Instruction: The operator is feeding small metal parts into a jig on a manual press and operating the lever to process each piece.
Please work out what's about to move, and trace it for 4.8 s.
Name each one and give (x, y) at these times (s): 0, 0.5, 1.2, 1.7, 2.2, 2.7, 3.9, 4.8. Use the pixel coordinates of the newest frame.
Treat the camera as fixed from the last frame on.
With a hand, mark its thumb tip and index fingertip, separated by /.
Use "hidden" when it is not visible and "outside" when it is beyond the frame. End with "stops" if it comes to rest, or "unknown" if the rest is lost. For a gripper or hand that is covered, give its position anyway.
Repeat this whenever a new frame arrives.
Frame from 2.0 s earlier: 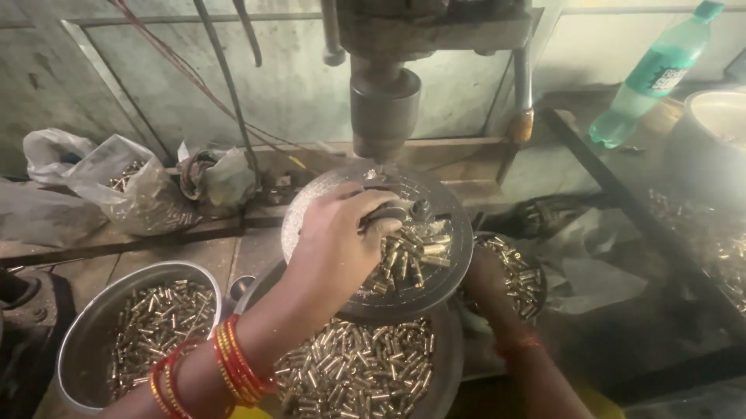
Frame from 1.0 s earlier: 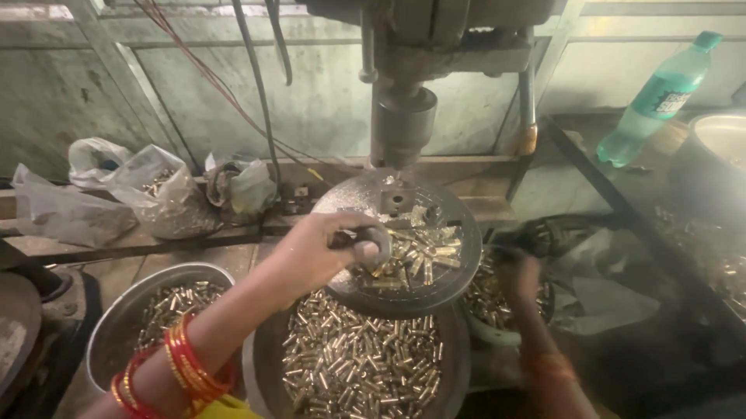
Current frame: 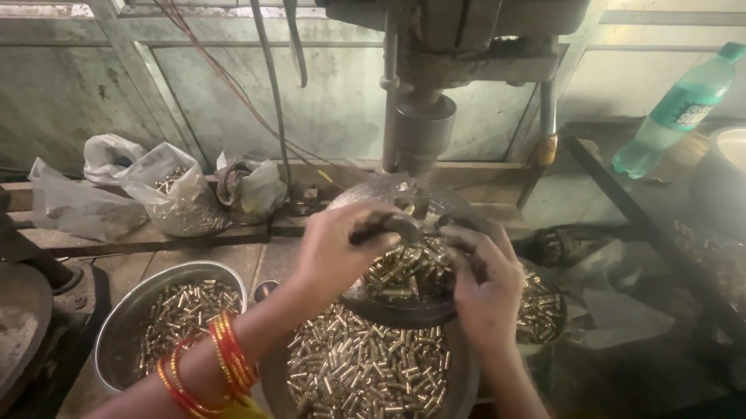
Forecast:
round metal jig with handle: (399, 227) (406, 224) (418, 239) (413, 230) (415, 234) (392, 237) (406, 224) (408, 219)
left hand: (390, 241)/(398, 213) (395, 224)/(379, 167) (411, 237)/(387, 175) (407, 237)/(413, 215) (414, 240)/(418, 221) (391, 247)/(408, 227) (397, 223)/(380, 165) (411, 226)/(417, 202)
right hand: (450, 253)/(448, 228) (518, 201)/(523, 185) (518, 61)/(525, 58) (492, 204)/(492, 197) (486, 283)/(491, 282) (520, 249)/(514, 235) (507, 160)/(555, 122) (500, 288)/(505, 267)

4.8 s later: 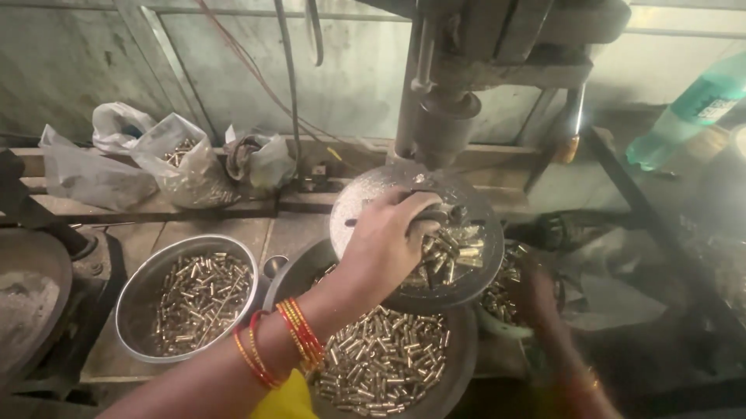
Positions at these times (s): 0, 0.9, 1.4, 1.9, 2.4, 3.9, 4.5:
round metal jig with handle: (429, 218) (408, 230) (412, 231) (417, 241) (407, 229) (428, 224) (396, 247)
small bunch of brass pins: hidden (554, 230) (449, 229) (443, 242) hidden hidden hidden
left hand: (431, 225)/(439, 200) (408, 232)/(421, 211) (413, 233)/(438, 216) (414, 246)/(438, 225) (405, 240)/(413, 214) (419, 240)/(429, 206) (400, 255)/(410, 235)
right hand: (507, 280)/(514, 259) (555, 240)/(558, 225) (467, 227)/(466, 217) (464, 232)/(462, 226) (476, 231)/(475, 207) (498, 219)/(494, 219) (518, 262)/(517, 258)

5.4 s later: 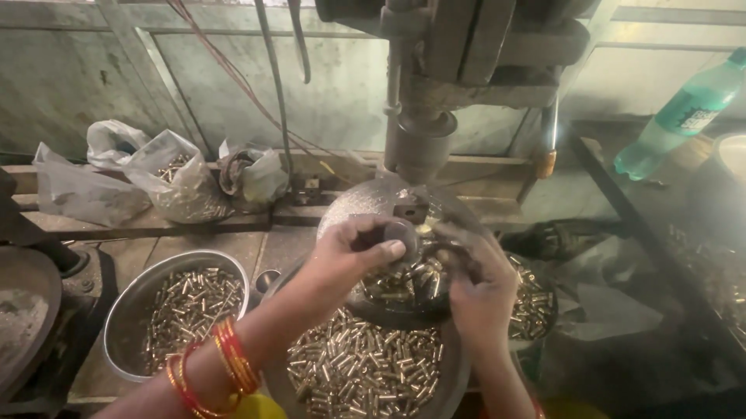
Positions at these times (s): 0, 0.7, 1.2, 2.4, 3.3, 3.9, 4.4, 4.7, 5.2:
round metal jig with handle: (400, 241) (408, 233) (398, 251) (354, 263) (352, 279) (333, 311) (323, 285) (323, 309) (356, 281)
heap of brass pins: (408, 280) (408, 280) (408, 280) (383, 278) (372, 286) (353, 318) (338, 298) hidden hidden
left hand: (397, 248)/(407, 240) (399, 234)/(390, 206) (404, 252)/(395, 190) (362, 269)/(367, 254) (366, 291)/(369, 273) (341, 324)/(355, 314) (327, 294)/(342, 284) (327, 320)/(350, 304) (359, 280)/(365, 269)
right hand: (447, 254)/(441, 226) (464, 262)/(449, 245) (528, 75)/(528, 76) (400, 223)/(411, 228) (399, 269)/(391, 244) (381, 311)/(355, 285) (378, 314)/(353, 275) (439, 315)/(426, 294) (495, 311)/(499, 297)

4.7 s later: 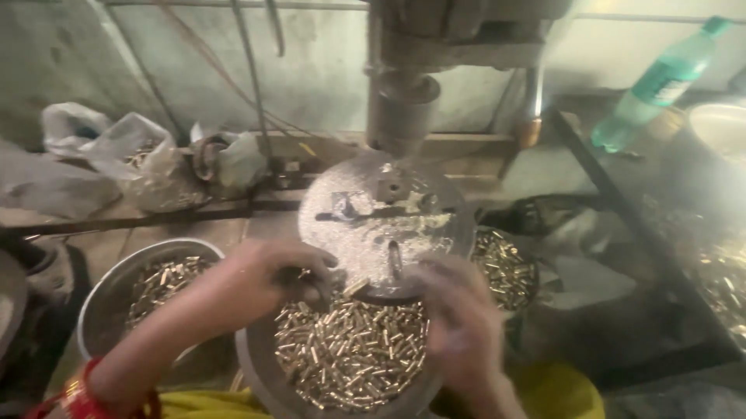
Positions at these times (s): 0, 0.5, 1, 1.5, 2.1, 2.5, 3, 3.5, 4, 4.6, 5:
round metal jig with handle: (308, 286) (341, 257) (382, 238) (394, 236) (408, 228) (380, 213) (381, 205) (398, 234) (391, 211) (371, 226) (393, 222)
small bunch of brass pins: hidden hidden hidden (498, 240) (444, 221) (418, 221) hidden hidden hidden hidden hidden
left hand: (312, 297)/(335, 281) (344, 256)/(350, 245) (386, 242)/(395, 224) (399, 245)/(410, 227) (408, 233)/(419, 227) (380, 224)/(384, 202) (383, 205)/(359, 145) (389, 235)/(372, 169) (387, 221)/(398, 189) (374, 238)/(382, 221) (394, 226)/(409, 220)
right hand: (425, 288)/(412, 267) (479, 287)/(483, 274) (475, 273)/(476, 269) (509, 244)/(501, 238) (459, 233)/(458, 219) (434, 233)/(433, 207) (457, 221)/(461, 213) (507, 41)/(514, 21) (469, 246)/(467, 246) (463, 260)/(465, 260) (486, 232)/(485, 215)

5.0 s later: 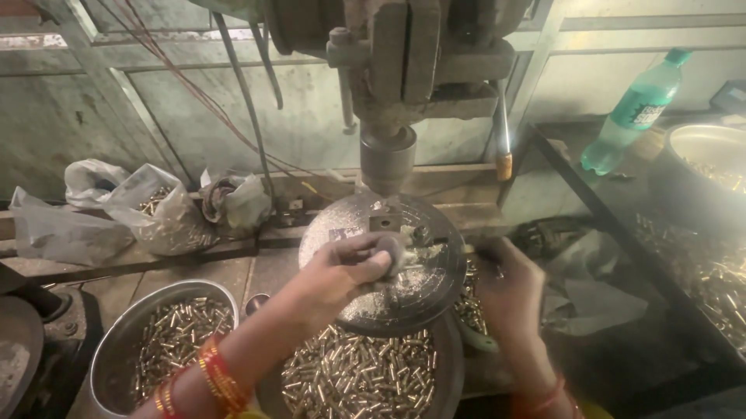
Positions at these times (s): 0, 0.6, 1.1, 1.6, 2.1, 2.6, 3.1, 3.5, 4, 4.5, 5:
round metal jig with handle: (387, 254) (388, 253) (385, 266) (381, 252) (384, 248) (380, 256) (383, 240) (383, 244) (356, 254) (376, 254) (376, 240)
small bunch of brass pins: hidden hidden hidden hidden hidden hidden hidden hidden (482, 239) (401, 254) (399, 241)
left hand: (387, 257)/(402, 251) (387, 255)/(398, 255) (386, 270)/(393, 263) (382, 264)/(389, 242) (370, 255)/(351, 184) (373, 257)/(350, 192) (378, 245)/(378, 220) (383, 250)/(389, 229) (357, 257)/(371, 240) (373, 256)/(388, 258) (375, 254)/(374, 230)
right hand: (479, 258)/(477, 242) (433, 262)/(430, 246) (425, 265)/(421, 259) (422, 263)/(415, 249) (517, 172)/(524, 155) (477, 106)/(483, 70) (470, 169)/(468, 167) (461, 276)/(459, 271) (493, 245)/(490, 237) (408, 250)/(409, 245) (422, 249)/(414, 234)

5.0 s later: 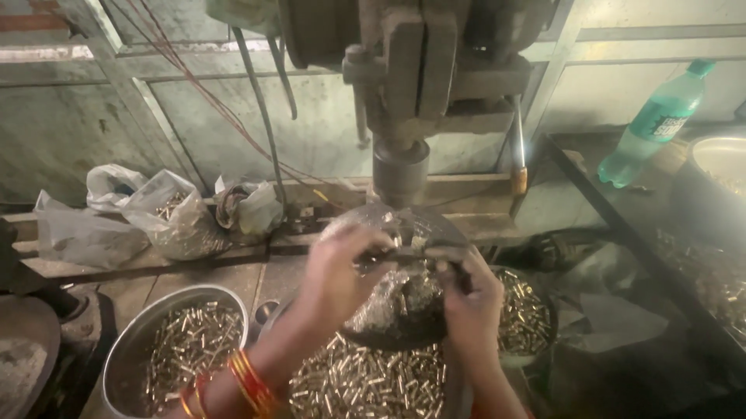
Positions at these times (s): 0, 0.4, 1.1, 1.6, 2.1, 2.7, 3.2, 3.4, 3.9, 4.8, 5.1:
round metal jig with handle: (394, 254) (396, 251) (407, 256) (400, 255) (368, 259) (386, 253) (380, 245) (393, 248) (394, 260) (406, 245) (389, 257)
small bunch of brass pins: hidden hidden hidden hidden hidden (433, 244) (417, 243) (414, 248) hidden hidden hidden
left hand: (393, 268)/(393, 244) (394, 257)/(368, 187) (402, 259)/(379, 213) (396, 264)/(407, 239) (374, 267)/(386, 249) (383, 258)/(404, 240) (378, 256)/(384, 237) (388, 258)/(392, 235) (378, 263)/(363, 196) (406, 252)/(408, 226) (395, 267)/(401, 244)
right hand: (440, 263)/(432, 249) (514, 213)/(517, 196) (492, 119)/(489, 116) (490, 294)/(485, 289) (507, 270)/(504, 263) (449, 247)/(446, 236) (435, 255)/(429, 236) (435, 260)/(426, 244) (500, 137)/(509, 83) (475, 294)/(478, 302) (492, 311)/(486, 289)

